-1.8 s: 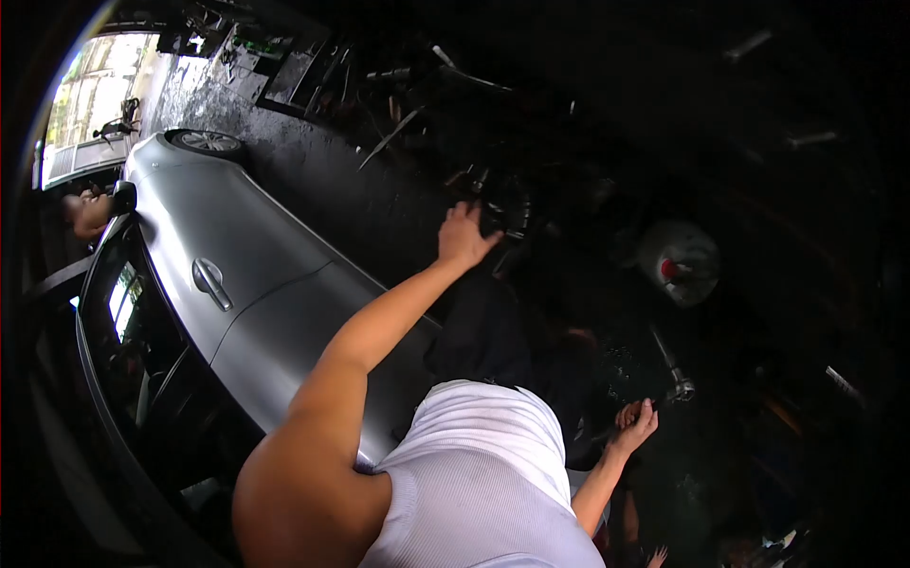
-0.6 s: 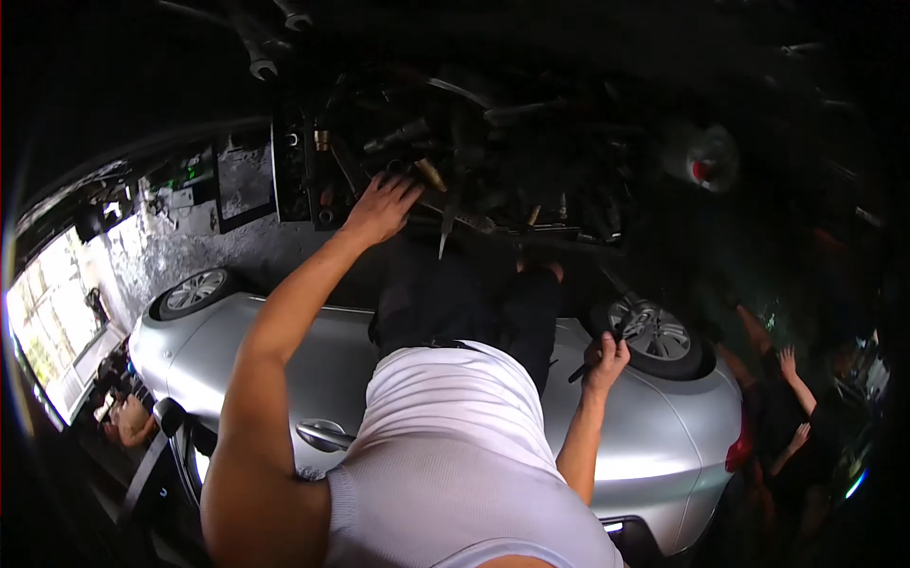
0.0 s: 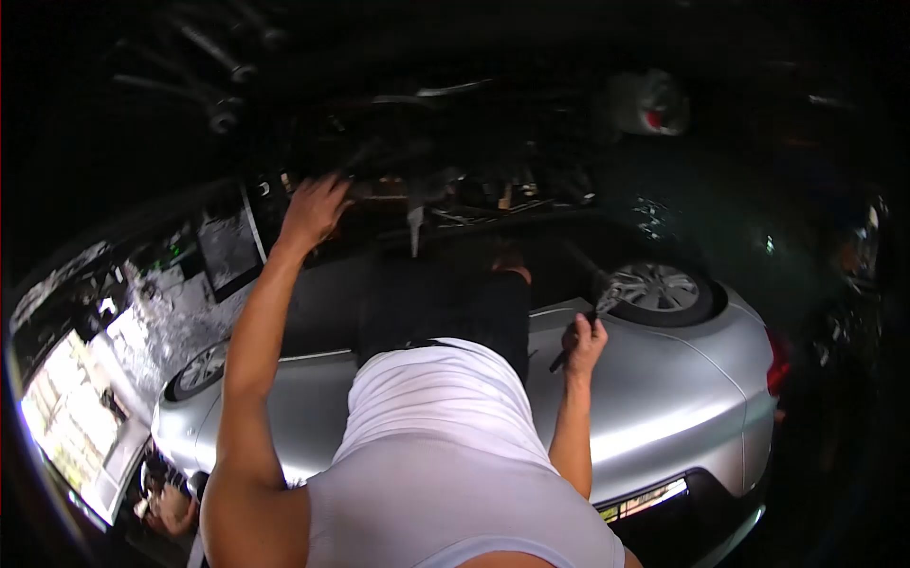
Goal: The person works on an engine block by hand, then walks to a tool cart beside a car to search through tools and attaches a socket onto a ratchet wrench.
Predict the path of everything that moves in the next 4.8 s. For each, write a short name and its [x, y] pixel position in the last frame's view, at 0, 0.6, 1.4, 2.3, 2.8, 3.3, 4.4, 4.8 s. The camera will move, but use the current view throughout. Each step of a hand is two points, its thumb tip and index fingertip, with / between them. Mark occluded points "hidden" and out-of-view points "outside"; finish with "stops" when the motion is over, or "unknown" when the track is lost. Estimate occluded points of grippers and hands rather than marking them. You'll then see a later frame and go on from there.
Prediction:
ratchet wrench with extension bar: [594, 315] [573, 320] [549, 302] [545, 300] [543, 300] [542, 294] [542, 295] [549, 299]
left hand: [346, 201]/[346, 178] [286, 197]/[273, 185] [369, 207]/[365, 183] [340, 224]/[327, 206] [272, 230]/[258, 222] [264, 239]/[264, 240] [357, 210]/[347, 186] [401, 176]/[391, 146]
right hand: [579, 313]/[580, 327] [566, 309]/[567, 321] [535, 300]/[538, 313] [531, 300]/[534, 312] [530, 302]/[535, 315] [527, 297]/[534, 312] [527, 301]/[528, 312] [532, 305]/[535, 318]

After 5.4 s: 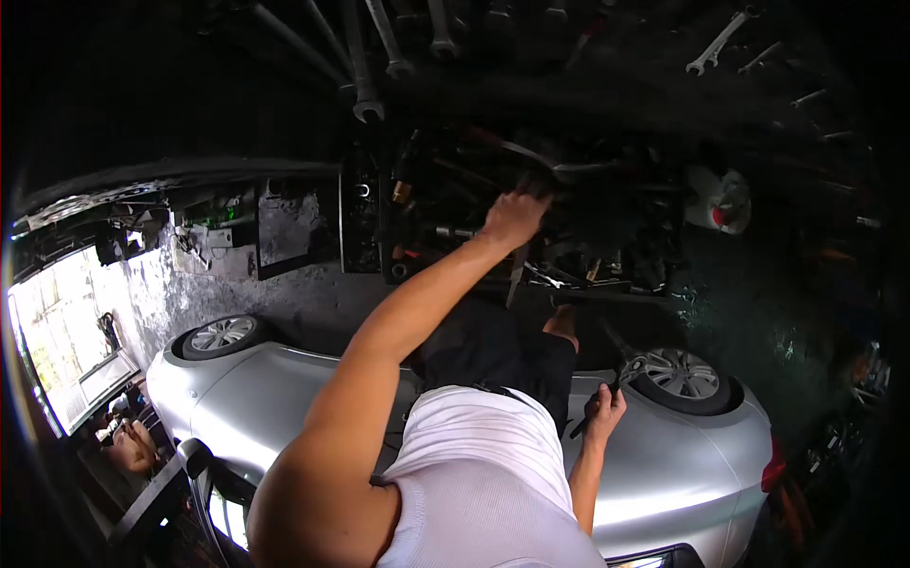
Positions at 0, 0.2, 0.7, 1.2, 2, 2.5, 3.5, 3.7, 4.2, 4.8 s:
ratchet wrench with extension bar: [620, 381] [625, 383] [636, 373] [626, 359] [625, 370] [622, 367] [652, 369] [652, 372] [648, 371] [655, 379]
dark tool with silver shaft: [535, 185] [495, 196] [426, 198] [429, 202] [434, 208] stops
left hand: [535, 218]/[548, 196] [500, 227]/[508, 198] [432, 197]/[426, 185] [467, 161]/[453, 137] [513, 171]/[507, 152] [630, 168]/[620, 144] [596, 250]/[627, 214] [576, 258]/[598, 239] [439, 232]/[446, 194] [635, 185]/[635, 174]
right hand: [604, 384]/[602, 396] [608, 386]/[607, 399] [621, 375]/[620, 386] [610, 364]/[613, 375] [607, 373]/[606, 386] [603, 373]/[601, 380] [639, 374]/[636, 384] [639, 380]/[637, 388] [636, 376]/[634, 386] [642, 384]/[639, 393]

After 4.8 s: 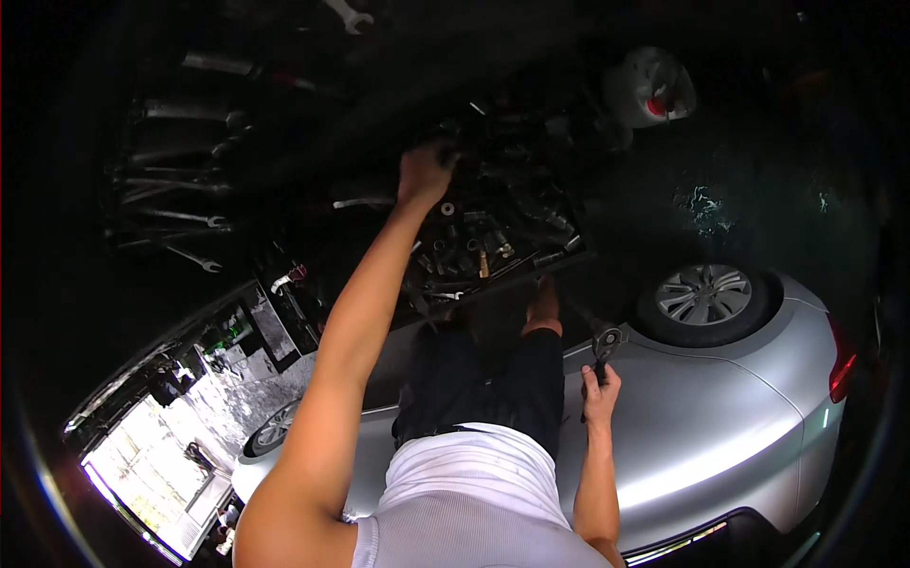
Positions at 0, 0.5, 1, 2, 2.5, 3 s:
ratchet wrench with extension bar: [603, 354] [605, 346] [576, 347] [563, 352] [693, 405] [805, 362]
small metal socket: [446, 155] [429, 189] [380, 244] [364, 291] [672, 275] [811, 276]
left hand: [453, 162]/[451, 149] [417, 202]/[426, 177] [353, 254]/[382, 219] [342, 287]/[370, 251] [671, 273]/[669, 247] [821, 265]/[811, 257]
right hand: [585, 366]/[588, 377] [586, 358]/[590, 369] [558, 363]/[561, 370] [545, 365]/[551, 375] [696, 431]/[668, 411] [808, 382]/[791, 366]

